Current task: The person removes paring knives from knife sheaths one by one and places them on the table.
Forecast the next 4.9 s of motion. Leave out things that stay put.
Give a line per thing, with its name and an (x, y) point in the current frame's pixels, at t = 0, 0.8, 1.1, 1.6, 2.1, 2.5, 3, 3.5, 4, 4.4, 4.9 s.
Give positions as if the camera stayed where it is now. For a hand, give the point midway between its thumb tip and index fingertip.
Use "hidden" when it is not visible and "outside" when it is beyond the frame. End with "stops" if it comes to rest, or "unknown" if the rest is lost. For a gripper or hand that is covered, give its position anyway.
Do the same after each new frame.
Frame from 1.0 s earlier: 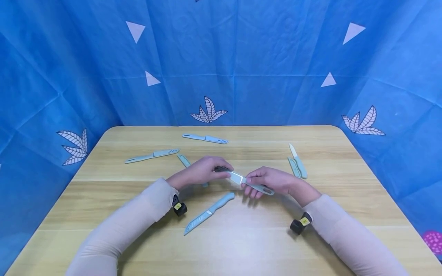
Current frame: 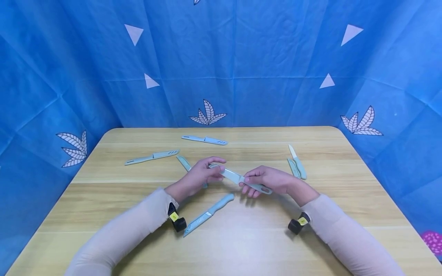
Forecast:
paring knife with slotted pale green handle: (245, 181) (239, 181) (236, 181) (234, 182) (231, 182) stops
pale green knife sheath: (229, 174) (224, 174) (221, 174) (219, 175) (216, 175) stops
left hand: (222, 165) (218, 167) (217, 167) (213, 164) (211, 163) stops
right hand: (240, 184) (234, 183) (232, 184) (229, 185) (228, 186) stops

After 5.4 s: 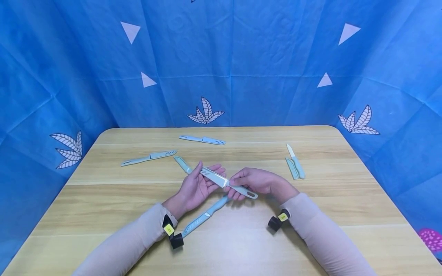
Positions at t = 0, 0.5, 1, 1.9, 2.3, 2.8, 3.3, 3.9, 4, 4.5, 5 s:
paring knife with slotted pale green handle: (230, 184) (232, 183) (234, 183) (237, 182) (238, 182) (240, 181) (244, 182) (248, 183) (248, 182) (252, 182) (254, 175)
pale green knife sheath: (213, 177) (212, 176) (211, 175) (210, 173) (209, 172) (207, 171) (207, 170) (205, 168) (205, 168) (202, 164) (205, 164)
left hand: (207, 164) (206, 163) (204, 163) (202, 161) (201, 160) (199, 159) (199, 158) (197, 156) (197, 155) (195, 152) (198, 151)
right hand: (226, 189) (228, 189) (229, 188) (232, 187) (234, 187) (236, 187) (240, 188) (244, 188) (245, 188) (249, 187) (252, 179)

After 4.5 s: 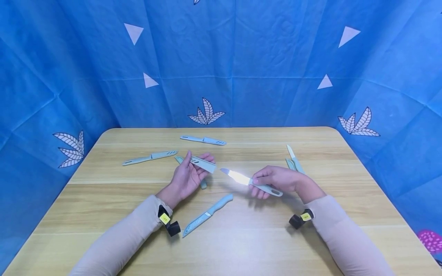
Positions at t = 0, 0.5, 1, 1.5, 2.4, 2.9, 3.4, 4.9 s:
paring knife with slotted pale green handle: (252, 182) (254, 175) (258, 168) (262, 164) (269, 160) (274, 158) (277, 157) (281, 157)
pale green knife sheath: (203, 164) (206, 164) (211, 163) (216, 164) (225, 161) (234, 158) (241, 156) (257, 160)
left hand: (196, 152) (199, 151) (205, 149) (210, 149) (221, 148) (230, 145) (236, 142) (256, 147)
right hand: (249, 187) (252, 179) (255, 172) (259, 168) (266, 163) (270, 160) (273, 158) (278, 159)

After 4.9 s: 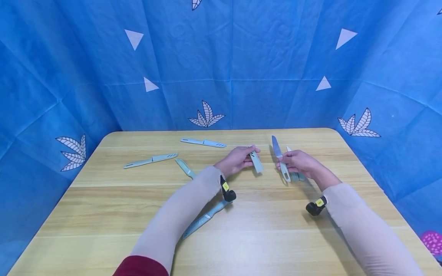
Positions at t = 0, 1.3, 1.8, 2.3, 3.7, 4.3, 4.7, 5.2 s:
pale green knife sheath: (256, 162) (265, 164) (270, 165) (273, 167) (272, 171) stops
left hand: (255, 149) (263, 152) (267, 153) (269, 155) (265, 161) (268, 165) (265, 163) (260, 156)

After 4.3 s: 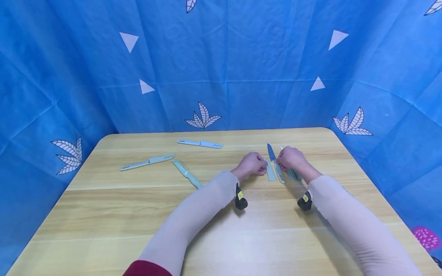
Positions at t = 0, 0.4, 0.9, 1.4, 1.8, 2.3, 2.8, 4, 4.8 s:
left hand: (264, 165) (261, 162) (257, 156) (249, 155) (244, 157) (236, 164) (220, 173) (205, 210) (200, 223)
right hand: (276, 165) (276, 163) (274, 156) (270, 154) (265, 155) (257, 159) (247, 165) (230, 188) (221, 199)

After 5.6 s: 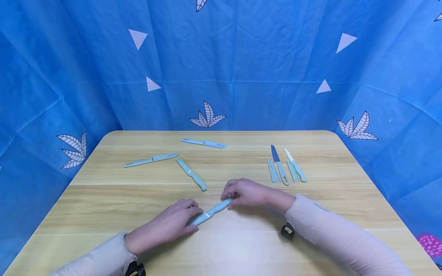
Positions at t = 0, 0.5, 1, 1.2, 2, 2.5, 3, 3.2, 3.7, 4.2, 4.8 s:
light blue sheathed paring knife: (208, 215) (207, 213) (207, 209) (208, 206) (210, 199) (215, 199) (218, 198) (220, 196) (223, 195) (227, 192) (226, 190)
left hand: (197, 221) (196, 219) (197, 213) (196, 210) (199, 201) (203, 200) (207, 197) (208, 196) (210, 193) (213, 190) (209, 183)
right hand: (221, 206) (221, 206) (223, 203) (224, 201) (226, 196) (223, 200) (222, 201) (224, 200) (227, 199) (231, 196) (230, 194)

